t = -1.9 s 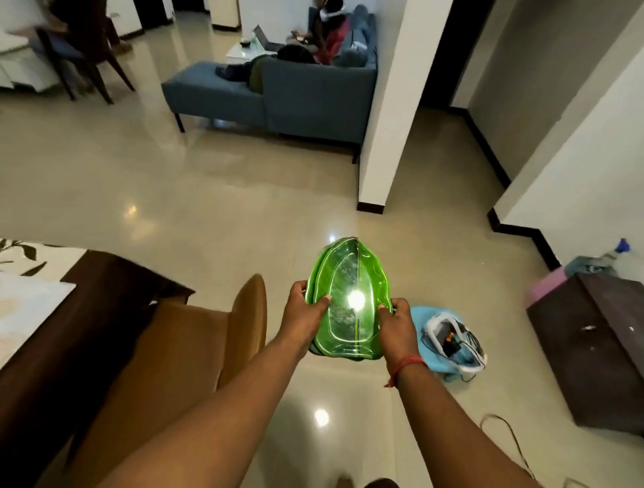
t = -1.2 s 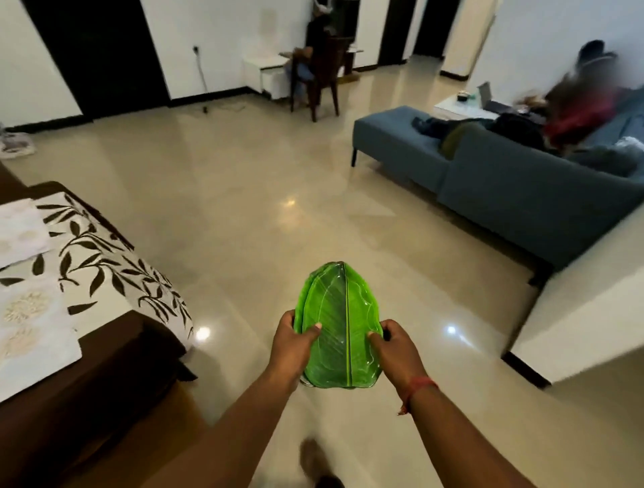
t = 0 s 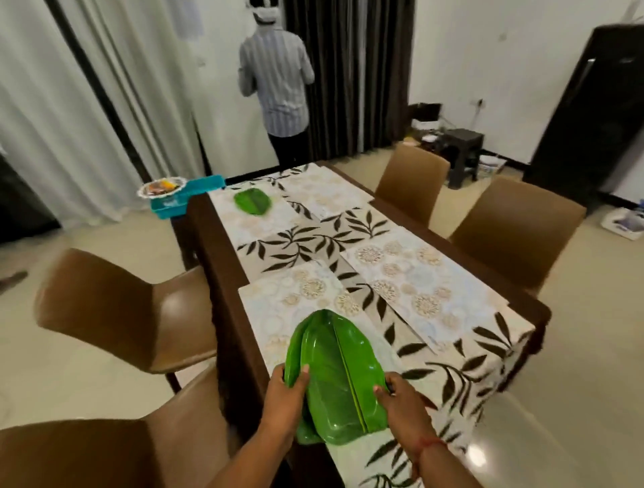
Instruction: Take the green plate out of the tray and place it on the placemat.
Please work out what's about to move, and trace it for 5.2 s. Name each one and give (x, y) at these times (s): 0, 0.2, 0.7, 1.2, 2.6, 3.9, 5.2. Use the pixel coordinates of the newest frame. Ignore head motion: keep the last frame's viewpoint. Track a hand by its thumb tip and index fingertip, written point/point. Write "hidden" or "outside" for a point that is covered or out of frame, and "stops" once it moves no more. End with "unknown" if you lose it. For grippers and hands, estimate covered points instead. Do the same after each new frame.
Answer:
green leaf-shaped plate: (341, 376) (326, 337) (311, 323) (311, 333) stops
green leaf-shaped plate: hidden (271, 357) (251, 353) (290, 335) (424, 273) hidden hidden
green leaf-shaped plate: hidden hidden hidden hidden (415, 268) outside (534, 111)
left hand: (308, 367)/(303, 367) (258, 348)/(256, 352) (222, 362)/(222, 368) (255, 349)/(266, 343) (380, 299)/(368, 298) outside (521, 124)/(519, 119)
right hand: (374, 392)/(371, 390) (353, 348)/(355, 352) (334, 322)/(336, 324) (330, 312)/(337, 321) (436, 269)/(437, 272) outside (531, 123)/(529, 120)

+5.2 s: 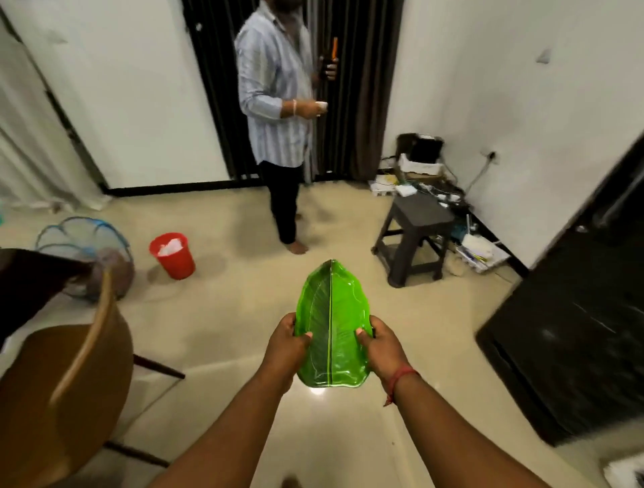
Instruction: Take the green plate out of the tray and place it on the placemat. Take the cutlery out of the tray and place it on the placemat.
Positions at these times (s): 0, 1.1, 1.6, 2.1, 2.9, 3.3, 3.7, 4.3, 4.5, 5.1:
green leaf-shaped plate: (333, 325) (98, 191) outside outside outside outside stops
left hand: (310, 338)/(311, 321) (93, 209)/(90, 204) outside outside outside outside outside (97, 169)/(80, 170) (125, 158)/(110, 159) (114, 130)/(98, 130)
right hand: (356, 334)/(350, 324) (114, 191)/(106, 190) (1, 227)/outside outside outside outside outside (103, 163)/(103, 155) (126, 148)/(126, 143) (119, 127)/(117, 124)

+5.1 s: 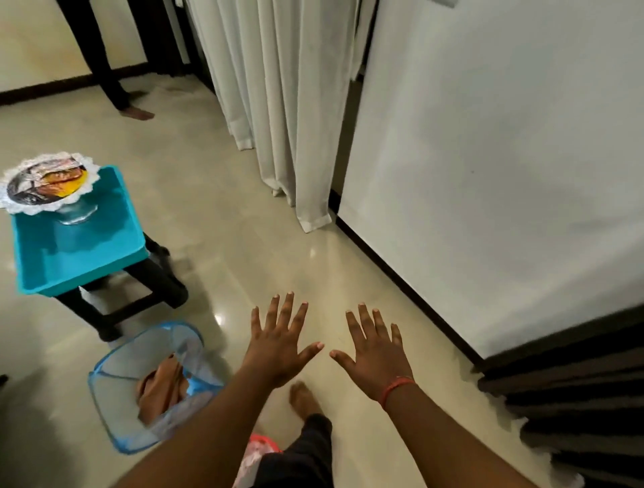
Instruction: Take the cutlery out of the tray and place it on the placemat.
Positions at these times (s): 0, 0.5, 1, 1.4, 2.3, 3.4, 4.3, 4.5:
left hand: (320, 342)/(302, 300) (251, 172)/(230, 153) (122, 130)/(89, 134) (45, 134)/(12, 144) (27, 156)/(7, 182) outside outside outside
right hand: (334, 349)/(351, 310) (267, 171)/(275, 154) (148, 115)/(140, 107) (78, 132)/(70, 125) (62, 163)/(62, 167) outside outside outside

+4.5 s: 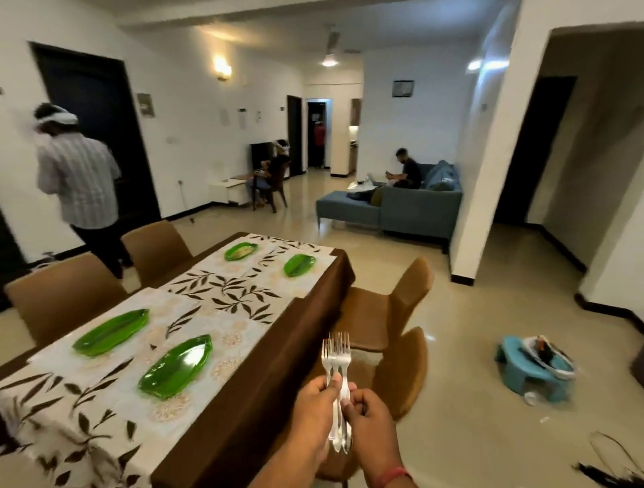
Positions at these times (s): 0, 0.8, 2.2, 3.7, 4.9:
silver fork: hidden (187, 377) (205, 332) hidden hidden
left hand: (340, 378)/(351, 387) (164, 354)/(172, 354) (178, 320)/(184, 315) (499, 273)/(501, 274) (409, 209)/(411, 206)
right hand: (343, 403)/(341, 411) (196, 359)/(196, 364) (195, 311)/(195, 318) (498, 271)/(494, 270) (406, 209)/(406, 209)

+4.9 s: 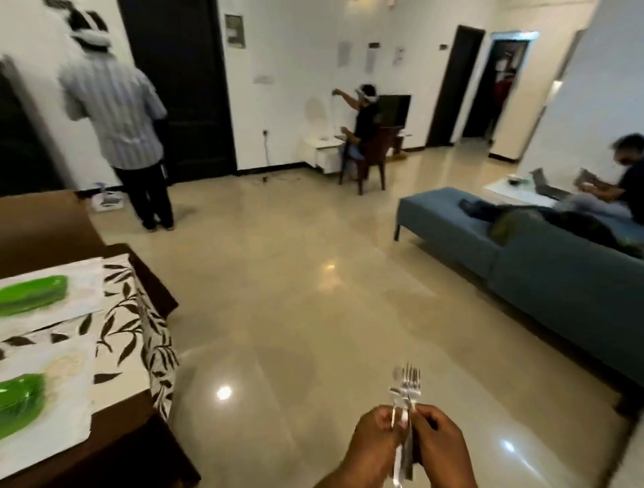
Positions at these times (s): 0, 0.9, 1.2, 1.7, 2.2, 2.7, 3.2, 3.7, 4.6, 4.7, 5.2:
silver fork: hidden (188, 250) (80, 271) (48, 395) outside outside stops
silver fork: hidden hidden (64, 287) outside (45, 402) (46, 358) (62, 274) outside outside stops
silver fork: hidden hidden (57, 290) outside (46, 394) (46, 352) (69, 273) (28, 267) (44, 271) (43, 273) (31, 295)
left hand: (409, 428)/(417, 428) (186, 251)/(188, 248) (75, 278)/(73, 281) outside (43, 390)/(31, 400) (42, 350)/(31, 355) (64, 268)/(58, 269) (27, 263)/(21, 266) (41, 271)/(35, 274) (40, 272)/(33, 276) (24, 293)/(19, 298)
right hand: (406, 414)/(400, 418) (186, 250)/(180, 248) (76, 273)/(74, 274) (45, 383)/(49, 394) outside outside (78, 265)/(84, 263) outside outside outside outside

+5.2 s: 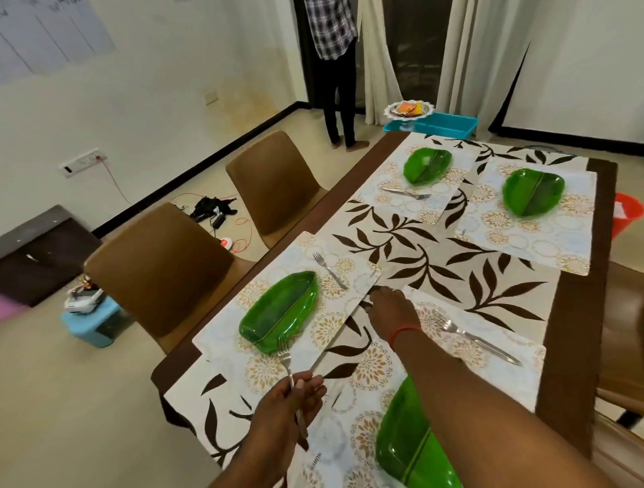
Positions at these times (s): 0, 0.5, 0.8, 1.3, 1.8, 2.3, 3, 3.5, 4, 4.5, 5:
silver fork: (330, 271) (329, 272) (325, 271) (317, 271) stops
silver fork: (293, 387) (222, 320) (220, 316) (351, 345) hidden hidden hidden outside outside outside (635, 169)
left hand: (302, 385)/(311, 380) (226, 320)/(238, 316) (224, 316)/(235, 313) (364, 355)/(373, 354) unknown
right hand: (367, 305)/(372, 297) (340, 281)/(340, 278) (337, 277)/(336, 270) (389, 375)/(386, 354) unknown

